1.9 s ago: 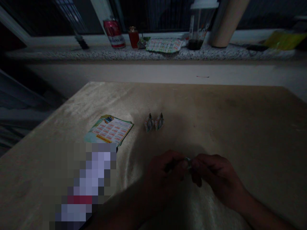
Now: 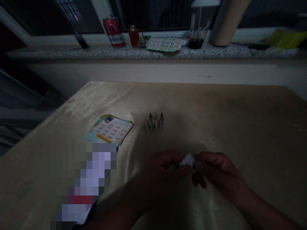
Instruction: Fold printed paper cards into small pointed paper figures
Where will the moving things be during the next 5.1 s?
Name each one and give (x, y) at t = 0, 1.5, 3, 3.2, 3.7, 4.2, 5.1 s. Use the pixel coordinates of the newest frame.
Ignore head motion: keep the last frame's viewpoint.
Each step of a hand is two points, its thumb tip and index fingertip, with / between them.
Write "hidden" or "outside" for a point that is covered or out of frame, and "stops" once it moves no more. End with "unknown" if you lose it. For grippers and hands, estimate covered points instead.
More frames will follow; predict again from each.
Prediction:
folded printed paper figure: (188, 162) (191, 189) (189, 149) (192, 152) (192, 156) (192, 163) (192, 169)
right hand: (193, 165)/(195, 177) (188, 175)/(200, 189) (206, 146)/(203, 159) (206, 145)/(203, 156) (199, 147)/(199, 152) (193, 168)/(185, 163) (198, 172)/(189, 169)

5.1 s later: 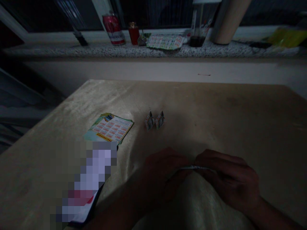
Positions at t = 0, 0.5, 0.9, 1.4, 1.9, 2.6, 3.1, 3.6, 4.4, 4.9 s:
folded printed paper figure: (193, 167) (192, 170) (193, 171) (192, 169) (193, 166) (190, 165) (190, 163) (191, 164) (188, 162) (188, 166)
left hand: (190, 172)/(194, 168) (188, 174)/(193, 173) (189, 174)/(194, 174) (188, 173)/(192, 174) (189, 169)/(192, 171) (190, 169)/(190, 168) (186, 169)/(185, 163) (186, 170)/(179, 166) (183, 164)/(187, 161) (181, 165)/(186, 166)
right hand: (199, 171)/(190, 168) (197, 174)/(188, 171) (196, 173)/(191, 173) (196, 174)/(191, 173) (199, 169)/(195, 170) (195, 167)/(195, 170) (193, 166)/(195, 154) (193, 167)/(202, 166) (195, 165)/(189, 162) (195, 167)/(188, 165)

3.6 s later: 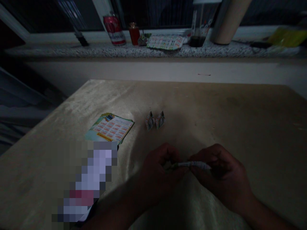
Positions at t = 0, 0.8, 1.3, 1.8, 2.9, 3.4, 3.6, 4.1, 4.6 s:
folded printed paper figure: (190, 164) (188, 162) (188, 166) (188, 164) (188, 162) (189, 163) (188, 163) (189, 160) (186, 155)
left hand: (186, 170)/(179, 166) (183, 163)/(187, 161) (181, 165)/(186, 166) (183, 166)/(189, 165) (186, 165)/(187, 164) (184, 163)/(184, 167) (186, 164)/(188, 166) (184, 163)/(183, 159) (183, 164)/(183, 150)
right hand: (193, 167)/(202, 165) (195, 164)/(189, 162) (194, 167)/(188, 164) (194, 168)/(184, 162) (196, 164)/(192, 166) (196, 162)/(195, 169) (195, 162)/(194, 170) (197, 158)/(199, 170) (202, 155)/(197, 147)

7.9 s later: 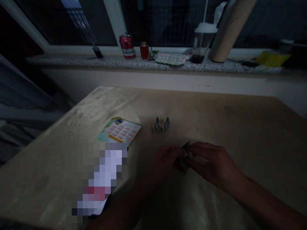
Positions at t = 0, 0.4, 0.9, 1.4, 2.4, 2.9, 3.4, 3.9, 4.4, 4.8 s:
folded printed paper figure: (184, 155) (177, 127) (176, 126) stops
printed calendar card: (121, 131) (121, 131) (121, 131) (124, 133) (204, 163) (198, 164) (193, 164) stops
left hand: (183, 150)/(187, 158) (177, 144)/(172, 136) (180, 175)/(177, 161) (155, 181)/(156, 171) (183, 167)/(186, 164) (188, 171)/(191, 166) (177, 166)/(181, 158) stops
right hand: (186, 159)/(183, 156) (178, 129)/(176, 127) (162, 129)/(158, 129) (140, 139)/(141, 142) (215, 161)/(214, 162) (204, 168)/(195, 158) (196, 169)/(190, 161) (194, 169)/(188, 163) stops

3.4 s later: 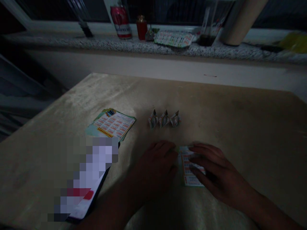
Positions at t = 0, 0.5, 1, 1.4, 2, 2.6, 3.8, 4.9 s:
left hand: (173, 166)/(179, 158) (174, 166)/(180, 160) (175, 166)/(179, 160) (174, 166)/(179, 160) (173, 164)/(177, 157) (179, 172)/(181, 157) stops
right hand: (195, 170)/(189, 161) (193, 171)/(186, 163) (191, 170)/(185, 162) (191, 170)/(186, 163) (190, 171)/(186, 163) (190, 172)/(185, 163) (205, 171)/(194, 167) (202, 163)/(198, 162)

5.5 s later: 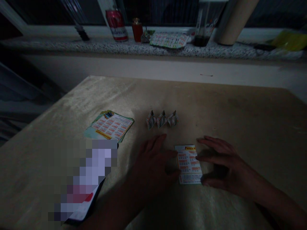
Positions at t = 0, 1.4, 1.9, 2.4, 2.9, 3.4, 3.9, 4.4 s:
printed calendar card: (189, 165) (190, 164) (192, 166) (188, 160) (198, 160) (201, 166) (203, 159) (202, 157)
left hand: (177, 172)/(177, 154) (183, 180)/(196, 178) (181, 172)/(193, 165) (182, 153)/(182, 153) (183, 174)/(189, 152) (199, 187)/(202, 171) (189, 165)/(199, 167) (189, 165)/(199, 167)
right hand: (203, 178)/(198, 160) (197, 134)/(192, 129) (196, 158)/(194, 149) (205, 158)/(203, 153) (208, 166)/(205, 161) (209, 180)/(206, 171) (212, 166)/(211, 176) (213, 166)/(215, 169)

